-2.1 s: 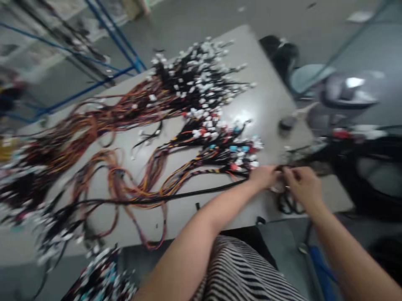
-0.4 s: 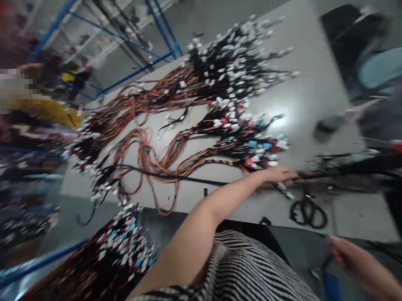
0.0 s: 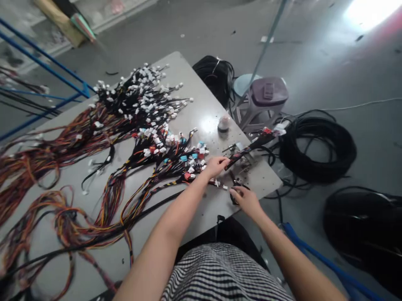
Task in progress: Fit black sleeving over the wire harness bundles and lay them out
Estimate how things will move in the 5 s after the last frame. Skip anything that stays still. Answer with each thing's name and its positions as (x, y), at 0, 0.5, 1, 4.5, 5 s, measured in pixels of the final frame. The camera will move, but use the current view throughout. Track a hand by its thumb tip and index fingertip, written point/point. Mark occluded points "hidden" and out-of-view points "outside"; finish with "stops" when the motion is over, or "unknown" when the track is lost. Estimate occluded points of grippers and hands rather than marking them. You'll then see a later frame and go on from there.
wire harness with black sleeve: (165, 203) (180, 196) (189, 189) (185, 191) (221, 163)

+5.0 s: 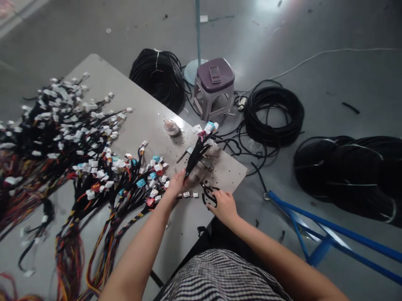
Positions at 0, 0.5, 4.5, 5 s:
multicolored wire harness with connectors: hidden hidden (41, 272) (106, 269)
black-handled scissors: (210, 193) (224, 196) (214, 192) (214, 192)
right hand: (209, 202)/(212, 195) (222, 204)/(227, 204) unknown

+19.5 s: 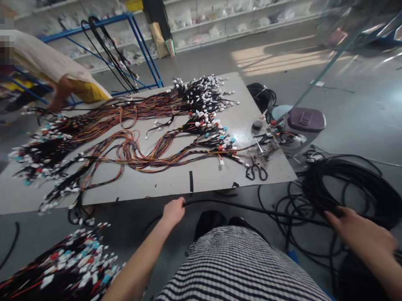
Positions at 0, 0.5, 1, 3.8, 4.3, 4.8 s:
long black sleeving tube: (251, 208) (231, 205) (262, 174) (163, 185) (144, 176) (193, 161)
left hand: (188, 207)/(191, 206) (216, 202)/(218, 200) (263, 170)/(263, 167) (100, 171)/(97, 176) unknown
right hand: (313, 204)/(320, 206) (244, 207)/(239, 204) (268, 173)/(262, 173) unknown

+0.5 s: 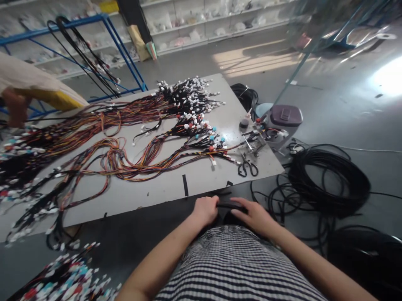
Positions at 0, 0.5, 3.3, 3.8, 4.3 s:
long black sleeving tube: (227, 206) (254, 172) (156, 193) (134, 187) (185, 166)
left hand: (213, 205)/(214, 203) (254, 168)/(254, 164) (82, 187)/(80, 193) unknown
right hand: (240, 207)/(236, 204) (259, 170)/(254, 170) unknown

